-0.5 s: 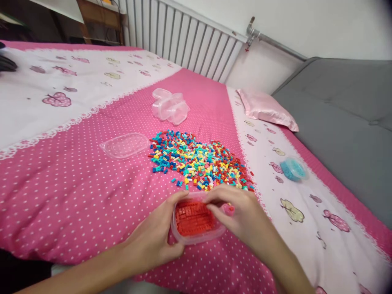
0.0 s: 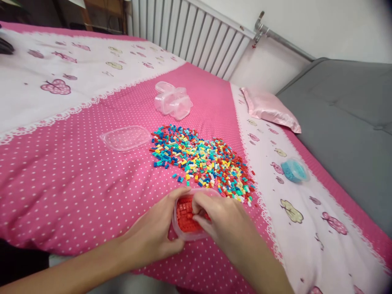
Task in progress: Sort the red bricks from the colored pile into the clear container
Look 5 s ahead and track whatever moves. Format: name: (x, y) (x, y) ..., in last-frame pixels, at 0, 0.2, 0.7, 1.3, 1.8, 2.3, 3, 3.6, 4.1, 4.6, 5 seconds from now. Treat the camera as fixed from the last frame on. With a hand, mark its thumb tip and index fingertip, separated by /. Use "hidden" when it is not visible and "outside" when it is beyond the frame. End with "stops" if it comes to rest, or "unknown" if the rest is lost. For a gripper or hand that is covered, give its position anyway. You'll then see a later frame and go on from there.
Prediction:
right hand: (201, 216)/(196, 219) (196, 212)/(191, 218) (196, 208)/(190, 216) (195, 207)/(188, 216) (210, 199)/(201, 207) (200, 200)/(198, 204) (199, 211)/(195, 215) (199, 212)/(195, 217) (198, 216)/(193, 217) (195, 212)/(191, 213) (209, 210)/(203, 216)

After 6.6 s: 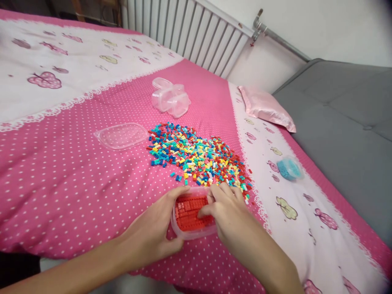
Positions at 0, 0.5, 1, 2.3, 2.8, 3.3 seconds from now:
left hand: (177, 232)/(190, 191) (176, 232)/(191, 190) (178, 232)/(191, 192) (177, 229)/(188, 189) (173, 228)/(187, 189) (172, 224)/(183, 187)
right hand: (209, 212)/(197, 220) (206, 211)/(193, 217) (200, 217)/(189, 220) (238, 197)/(215, 195) (238, 190)/(215, 190) (225, 189)/(212, 182)

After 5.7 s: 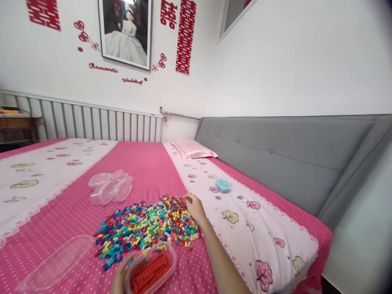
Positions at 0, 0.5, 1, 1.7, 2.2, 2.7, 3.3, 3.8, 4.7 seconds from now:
clear container holding red bricks: hidden hidden (167, 249) (163, 256) (161, 258) (160, 260) stops
small red brick: hidden hidden (178, 203) (171, 253) (167, 242) (169, 259) hidden hidden hidden
right hand: (184, 200)/(182, 199) (184, 210)/(181, 209) (179, 203)/(177, 203) (173, 250)/(172, 252) (169, 238)/(167, 244) (171, 251)/(169, 262) (174, 251)/(174, 260) (173, 244)/(174, 259) (174, 246)/(172, 262)

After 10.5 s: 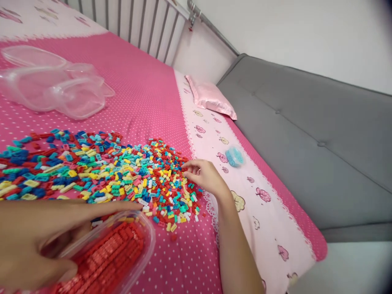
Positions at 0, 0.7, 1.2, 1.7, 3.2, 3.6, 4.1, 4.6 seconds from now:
small red brick: (183, 170) (149, 247) (121, 257) (120, 258) (123, 256) (118, 259) (113, 262) (115, 271)
right hand: (188, 174)/(184, 173) (162, 247)/(154, 253) (140, 250)/(124, 251) (134, 247)/(118, 254) (138, 254)/(124, 254) (136, 250)/(120, 252) (130, 256)/(112, 259) (139, 274)/(115, 272)

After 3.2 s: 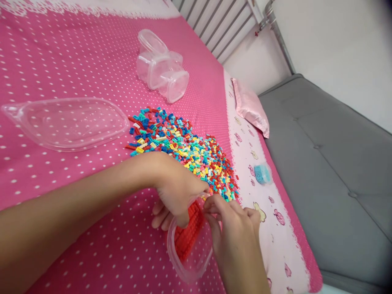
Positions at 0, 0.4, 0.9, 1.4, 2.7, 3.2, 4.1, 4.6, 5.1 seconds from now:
right hand: (215, 213)/(203, 210) (213, 211)/(199, 208) (210, 213)/(197, 209) (221, 226)/(204, 218) (212, 214)/(200, 217) (210, 211)/(197, 211) (213, 215)/(200, 212) (220, 225)/(204, 217) (213, 223)/(198, 215)

